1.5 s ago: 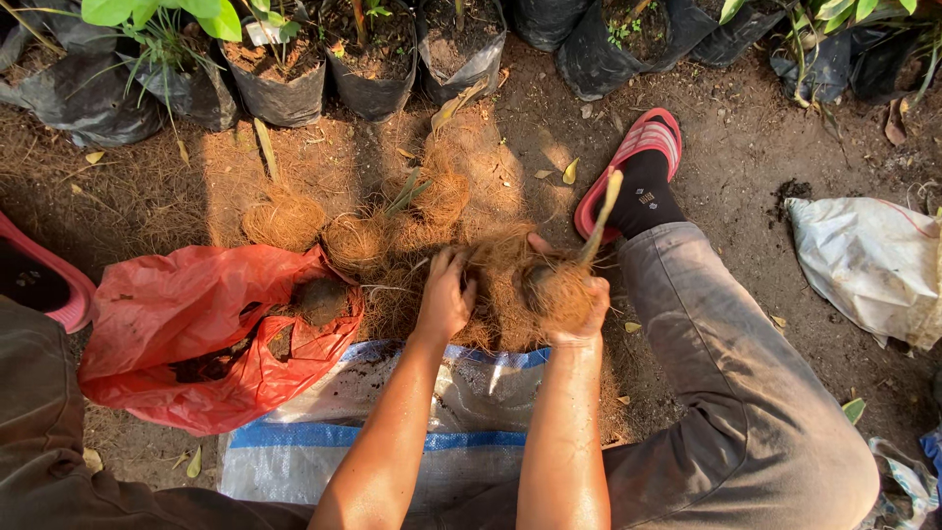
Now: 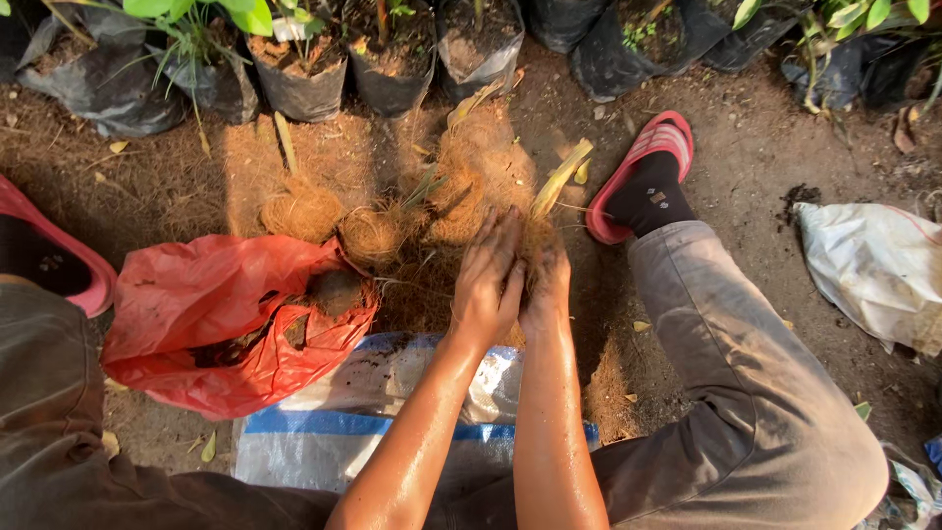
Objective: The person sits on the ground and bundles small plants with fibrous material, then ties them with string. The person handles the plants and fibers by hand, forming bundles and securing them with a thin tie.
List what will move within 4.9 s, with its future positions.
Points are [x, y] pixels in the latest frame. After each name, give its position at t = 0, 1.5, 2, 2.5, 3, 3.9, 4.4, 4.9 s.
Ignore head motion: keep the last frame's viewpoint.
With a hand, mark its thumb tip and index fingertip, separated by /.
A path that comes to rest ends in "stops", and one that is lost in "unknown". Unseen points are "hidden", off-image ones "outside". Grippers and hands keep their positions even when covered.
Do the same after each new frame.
fiber-wrapped plant ball with a leaf: [533, 247] [503, 241] [594, 260] [506, 302] [630, 290] [538, 258] [510, 256] [500, 272]
loose brown coconut fiber: [430, 291] [430, 291] [480, 293] [461, 300] [478, 289] [477, 276] [415, 291] [415, 291]
left hand: [514, 264]/[512, 220] [499, 244]/[488, 219] [478, 263]/[458, 234] [464, 300]/[470, 274] [459, 287]/[451, 269] [452, 244]/[456, 237] [509, 268]/[497, 227] [479, 252]/[460, 235]
right hand: [540, 243]/[551, 223] [514, 243]/[508, 228] [623, 244]/[603, 235] [521, 271]/[513, 271] [642, 270]/[609, 233] [563, 244]/[548, 243] [513, 249]/[533, 241] [511, 250]/[510, 244]

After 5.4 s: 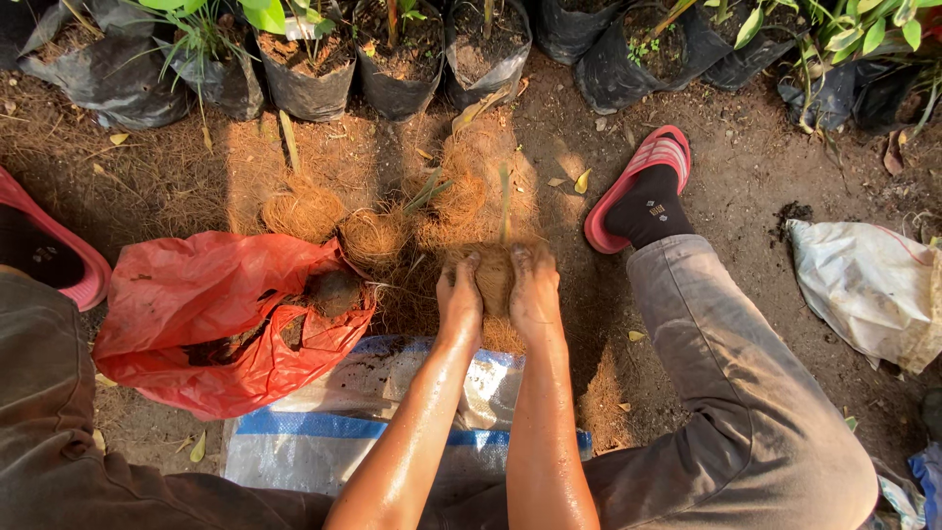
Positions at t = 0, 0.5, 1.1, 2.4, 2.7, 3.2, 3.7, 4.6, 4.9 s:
fiber-wrapped plant ball with a leaf: [495, 275] [478, 261] [490, 274] [489, 277] [489, 278] [473, 269] [553, 274] [506, 331] [470, 359]
loose brown coconut fiber: [419, 294] [419, 294] [419, 294] [419, 294] [419, 294] [419, 294] [469, 282] [454, 288] [453, 285]
left hand: [464, 261]/[460, 257] [473, 259]/[467, 242] [466, 245]/[481, 237] [461, 256]/[457, 237] [457, 249]/[474, 249] [450, 250]/[463, 247] [445, 254]/[445, 240] [443, 242]/[443, 247] [411, 226]/[415, 217]
right hand: [521, 249]/[522, 248] [487, 248]/[493, 233] [496, 266]/[497, 249] [491, 261]/[504, 252] [471, 275]/[478, 252] [464, 280]/[478, 244] [567, 263]/[570, 245] [496, 330]/[497, 313] [460, 356]/[478, 339]

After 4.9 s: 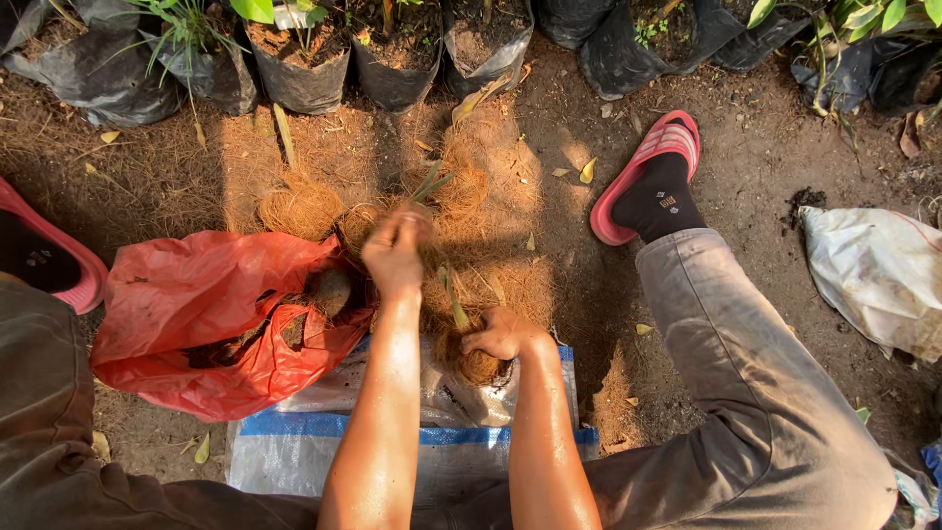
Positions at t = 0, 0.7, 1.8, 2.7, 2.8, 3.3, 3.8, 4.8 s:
fiber-wrapped plant ball with a leaf: [475, 353] [584, 339] [588, 334] [527, 275] [518, 261] [506, 268] [503, 274] [468, 260]
loose brown coconut fiber: [456, 280] [456, 292] [411, 297] stops
left hand: [412, 219]/[417, 211] [367, 224]/[344, 205] [479, 266]/[468, 217] [519, 269]/[533, 244] [514, 266]/[510, 231] [469, 236]/[442, 230] [481, 244]/[488, 255] [432, 244]/[446, 241]
right hand: [465, 350]/[483, 332] [598, 357]/[560, 302] [615, 341]/[564, 294] [546, 248]/[535, 238] [527, 255]/[532, 237] [501, 265]/[517, 248] [482, 282]/[491, 247] [448, 268]/[467, 236]

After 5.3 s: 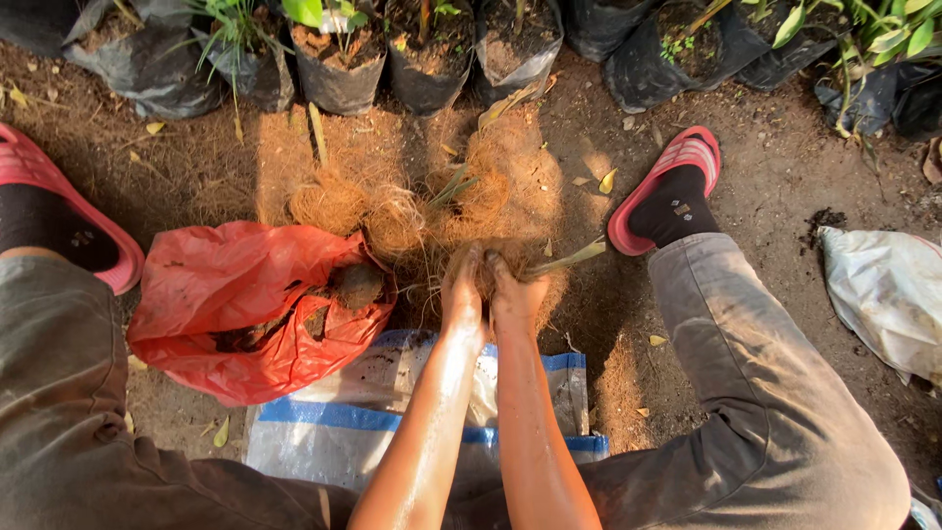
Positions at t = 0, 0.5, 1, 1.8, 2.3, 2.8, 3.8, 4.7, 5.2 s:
fiber-wrapped plant ball with a leaf: [493, 272] [483, 272] [500, 274] [523, 318] [495, 325] [433, 311] [533, 306] [540, 279] [533, 265]
loose brown coconut fiber: [422, 289] [422, 289] [422, 289] [460, 289] [426, 277] [446, 283] stops
left hand: [473, 256]/[475, 244] [459, 258]/[465, 259] [500, 269]/[490, 238] [444, 314]/[432, 274] [379, 244]/[377, 244] [419, 301]/[407, 295] [366, 248]/[334, 232] [518, 268]/[531, 244] [528, 276]/[518, 234]
right hand: [492, 258]/[497, 251] [478, 282]/[479, 244] [510, 253]/[515, 252] [507, 329]/[516, 302] [484, 336]/[481, 270] [426, 343]/[433, 289] [537, 309]/[530, 259] [569, 261]/[555, 248] [528, 263]/[539, 234]

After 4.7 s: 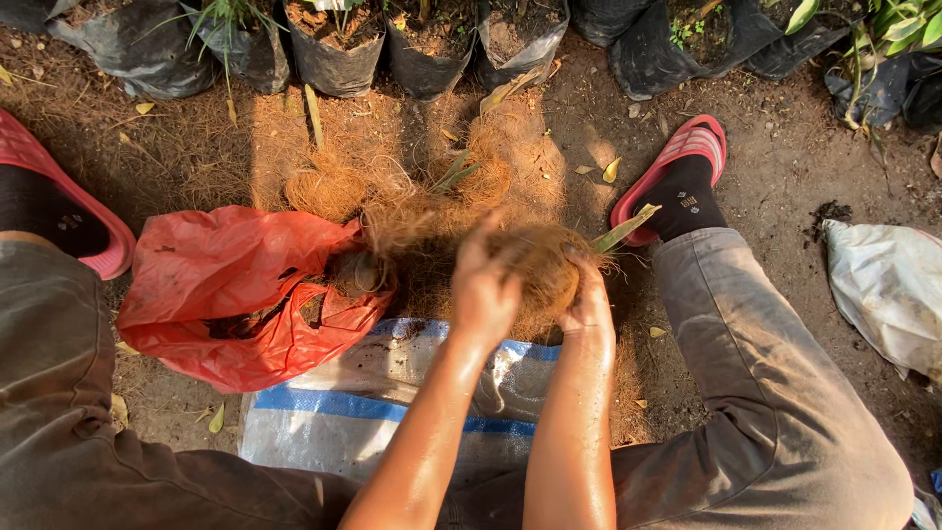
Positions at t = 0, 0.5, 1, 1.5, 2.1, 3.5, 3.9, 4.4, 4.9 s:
fiber-wrapped plant ball with a leaf: [540, 269] [533, 256] [574, 264] [524, 260] [487, 246] [493, 270] [489, 266] [492, 261] [466, 262]
loose brown coconut fiber: [434, 272] [434, 272] [472, 272] [421, 280] stops
left hand: [518, 258]/[532, 234] [528, 267]/[519, 223] [417, 241]/[418, 235] [502, 244]/[496, 213] [460, 232]/[454, 223] [469, 237]/[469, 224] [459, 239]/[469, 232] [491, 238]/[488, 230] [467, 255]/[461, 235]
right hand: [570, 251]/[556, 238] [528, 253]/[539, 223] [585, 264]/[591, 230] [510, 256]/[533, 234] [485, 277]/[524, 219] [496, 257]/[518, 247] [476, 270]/[506, 228] [507, 256]/[507, 249] [489, 251]/[480, 235]

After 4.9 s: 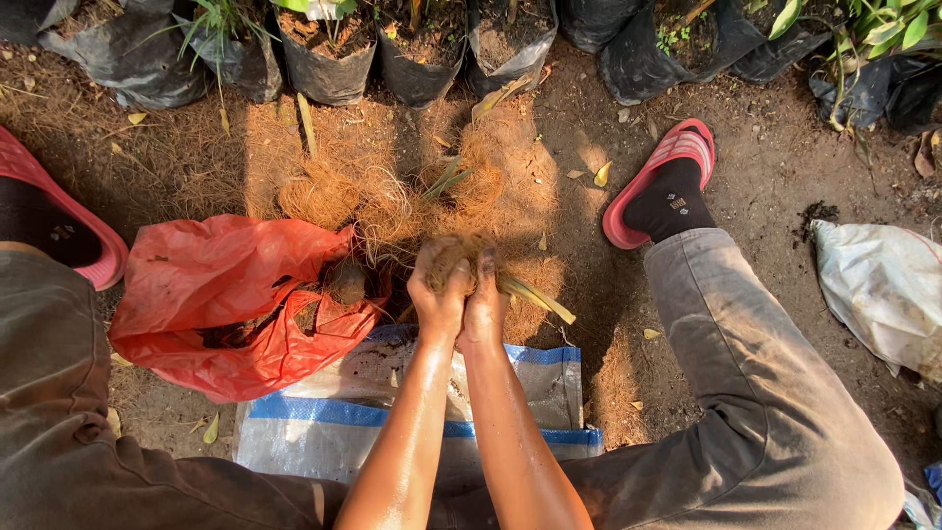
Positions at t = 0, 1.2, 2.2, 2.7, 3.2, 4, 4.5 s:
fiber-wrapped plant ball with a leaf: [461, 266] [469, 268] [465, 274] [451, 264] [474, 278] [353, 253] [374, 259]
loose brown coconut fiber: [515, 294] [515, 294] [515, 294] [515, 294] [515, 294] [458, 278] [481, 272]
left hand: [462, 260]/[455, 241] [458, 249]/[457, 242] [443, 246]/[449, 239] [452, 266]/[442, 238] [451, 260]/[458, 257] [323, 251]/[330, 240] [334, 252]/[372, 224]
right hand: [483, 256]/[474, 240] [462, 262]/[475, 242] [442, 291]/[457, 237] [464, 258]/[472, 245] [448, 286]/[458, 245] [435, 266]/[442, 256] [523, 232]/[515, 241]

